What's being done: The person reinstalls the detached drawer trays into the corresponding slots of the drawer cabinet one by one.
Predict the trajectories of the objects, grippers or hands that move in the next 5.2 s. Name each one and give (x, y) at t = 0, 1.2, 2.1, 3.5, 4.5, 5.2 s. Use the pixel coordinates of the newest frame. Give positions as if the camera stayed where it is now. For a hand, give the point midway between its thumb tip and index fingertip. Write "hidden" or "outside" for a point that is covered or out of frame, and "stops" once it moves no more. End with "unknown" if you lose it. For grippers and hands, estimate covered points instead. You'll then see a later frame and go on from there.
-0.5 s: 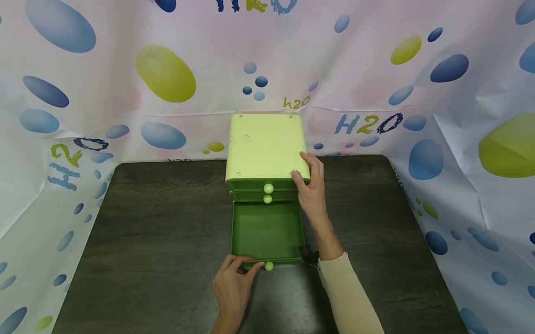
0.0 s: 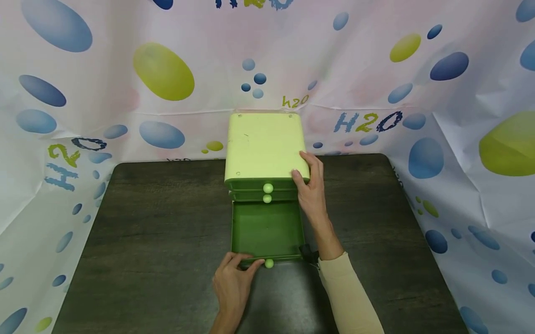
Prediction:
green drawer tray with round knob: (267, 233) (269, 224) (267, 219) (268, 213) (267, 212) (267, 209)
left hand: (257, 262) (258, 245) (249, 232) (248, 220) (247, 215) (245, 210)

